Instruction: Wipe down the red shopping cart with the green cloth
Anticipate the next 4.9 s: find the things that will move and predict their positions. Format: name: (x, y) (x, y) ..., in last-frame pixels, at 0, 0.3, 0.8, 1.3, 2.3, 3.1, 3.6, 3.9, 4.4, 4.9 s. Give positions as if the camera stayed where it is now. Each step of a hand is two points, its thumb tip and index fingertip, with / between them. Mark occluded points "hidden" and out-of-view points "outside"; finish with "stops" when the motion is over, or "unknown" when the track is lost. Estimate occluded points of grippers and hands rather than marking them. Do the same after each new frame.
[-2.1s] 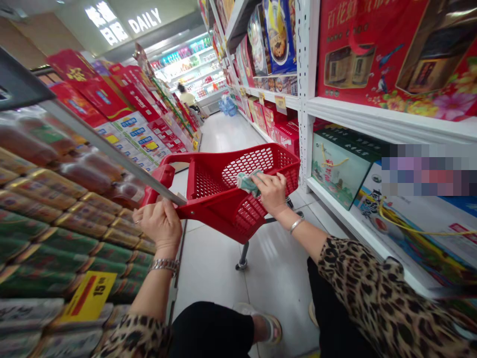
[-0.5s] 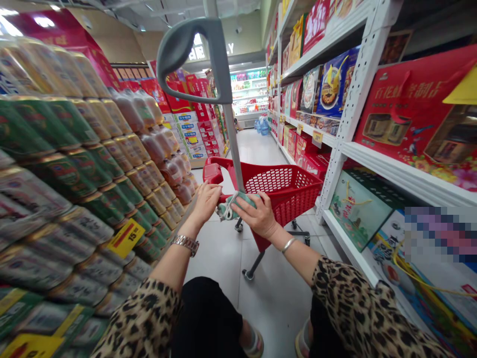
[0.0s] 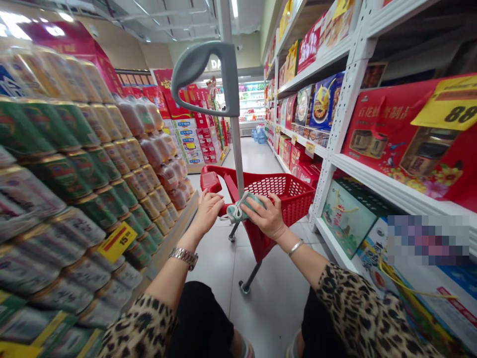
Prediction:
red shopping cart: (265, 199) (263, 210) (263, 215) (268, 223) (266, 217) (272, 221) (278, 223) (278, 226) (280, 227) (282, 233)
green cloth: (243, 208) (240, 196) (231, 132) (238, 181) (182, 111) (237, 55) outside (215, 23) (223, 137) (228, 194)
left hand: (222, 201)/(224, 208) (221, 203)/(225, 210) (221, 207)/(226, 213) (224, 209)/(228, 217) (225, 210)/(229, 218) (224, 211)/(227, 220) (224, 213)/(228, 221) (224, 213)/(227, 220) (224, 209)/(226, 217) (222, 207)/(225, 212)
right hand: (248, 211)/(240, 208) (244, 199)/(234, 196) (242, 132)/(223, 120) (237, 187)/(227, 185) (193, 116)/(169, 109) (259, 44)/(234, 28) outside (238, 38)/outside (242, 143)/(221, 126) (241, 196)/(227, 187)

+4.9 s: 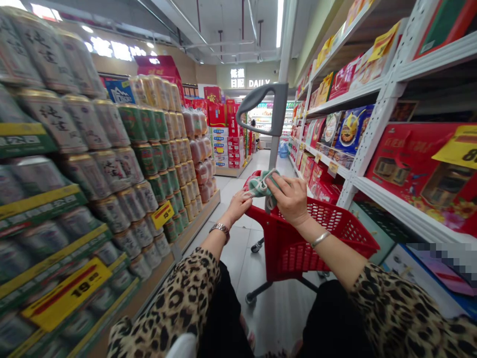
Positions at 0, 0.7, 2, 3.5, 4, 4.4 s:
red shopping cart: (298, 231) (294, 224) (286, 221) (267, 203) (264, 199) (262, 195)
green cloth: (263, 186) (255, 217) (267, 215) (297, 218) (307, 213) (290, 206)
left hand: (250, 200)/(252, 205) (241, 196)/(240, 203) (261, 196)/(258, 191) (239, 174)/(232, 177) (239, 172)/(231, 172) (240, 172)/(233, 171)
right hand: (272, 189)/(263, 181) (258, 219)/(252, 216) (264, 218)/(258, 213) (298, 220)/(292, 215) (316, 215)/(310, 209) (296, 207)/(293, 203)

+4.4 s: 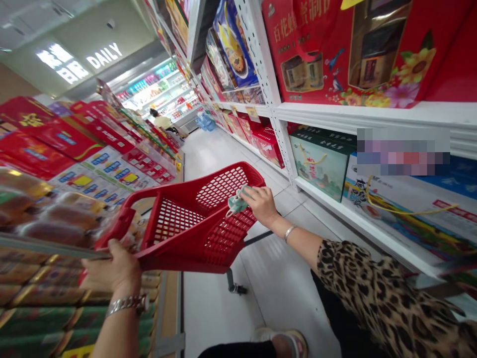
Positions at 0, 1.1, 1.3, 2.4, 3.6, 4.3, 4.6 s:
red shopping cart: (195, 221) (201, 225) (202, 223) (202, 221) (203, 221) (209, 224) (208, 224)
green cloth: (238, 203) (233, 231) (244, 223) (240, 232) (263, 203) (203, 236) (209, 231)
left hand: (117, 238)/(111, 242) (117, 246)/(102, 256) (118, 246)/(100, 258) (124, 243)/(100, 257) (130, 245)/(107, 255) (133, 256)/(115, 267) (136, 257)/(109, 271)
right hand: (245, 199)/(239, 196) (232, 232)/(228, 233) (244, 221)/(239, 223) (239, 225)/(238, 227) (262, 200)/(256, 200) (211, 234)/(199, 227) (198, 256)/(200, 241)

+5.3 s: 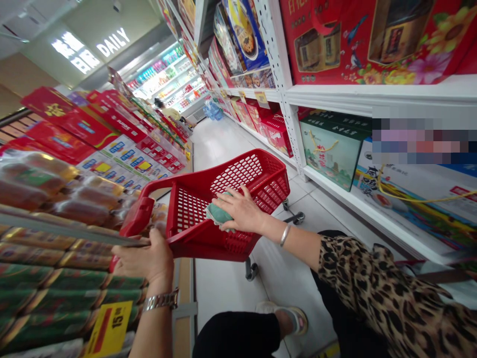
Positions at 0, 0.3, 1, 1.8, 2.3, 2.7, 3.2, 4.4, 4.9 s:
red shopping cart: (216, 207) (215, 207) (215, 207) (206, 215) (211, 210) (215, 203) (225, 195) (228, 181) (228, 185)
green cloth: (218, 212) (214, 213) (216, 215) (239, 209) (219, 214) (204, 218) (195, 218) (241, 211) (209, 206)
left hand: (155, 231)/(135, 240) (154, 231)/(132, 241) (150, 235)/(127, 241) (136, 242)/(116, 249) (148, 233)/(131, 237) (159, 223)/(144, 230) (163, 206)/(180, 212) (182, 201)/(185, 218) (181, 211)/(186, 229)
right hand: (220, 228)/(210, 203) (219, 224)/(207, 207) (223, 214)/(208, 213) (245, 207)/(231, 206) (224, 221)/(210, 219) (211, 224)/(195, 225) (201, 230)/(184, 231) (244, 218)/(236, 219) (217, 212)/(199, 209)

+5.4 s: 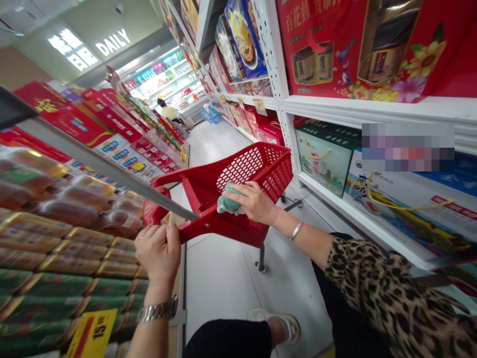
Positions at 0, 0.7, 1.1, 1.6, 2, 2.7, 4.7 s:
red shopping cart: (227, 196) (224, 199) (216, 206) (213, 209) (216, 208) (218, 206) (213, 203)
green cloth: (230, 200) (254, 183) (269, 176) (260, 185) (222, 212) (214, 219) (227, 232)
left hand: (171, 224)/(170, 246) (154, 234)/(152, 250) (141, 248)/(141, 261) (136, 253)/(137, 267) (137, 252)/(140, 269) (141, 250)/(144, 268) (207, 216)/(176, 217)
right hand: (236, 202)/(223, 196) (260, 185)/(247, 178) (273, 177)/(262, 169) (265, 187)/(253, 178) (229, 215)/(214, 206) (220, 221)/(207, 213) (235, 232)/(221, 230)

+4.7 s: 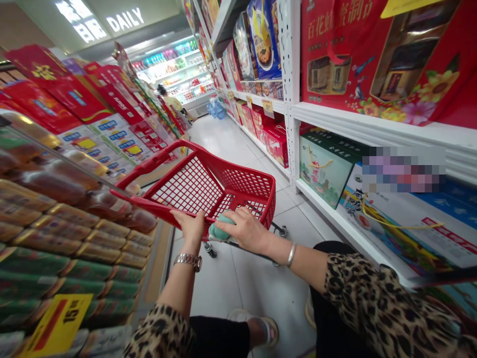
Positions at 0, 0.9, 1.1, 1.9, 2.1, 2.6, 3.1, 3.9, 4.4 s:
green cloth: (221, 228) (236, 238) (238, 237) (245, 214) (245, 214) (231, 234) (259, 201) (259, 199) (242, 223)
left hand: (201, 210)/(170, 206) (196, 206)/(174, 202) (196, 206)/(172, 201) (194, 209)/(169, 206) (194, 208)/(169, 206) (193, 208)/(169, 205) (194, 208)/(170, 205) (188, 210)/(172, 207) (201, 227)/(181, 218)
right hand: (229, 229)/(215, 225) (242, 237)/(228, 236) (245, 235)/(231, 237) (248, 222)/(238, 211) (250, 220)/(238, 211) (235, 244)/(225, 238) (265, 205)/(253, 199) (264, 207)/(254, 197) (245, 231)/(234, 219)

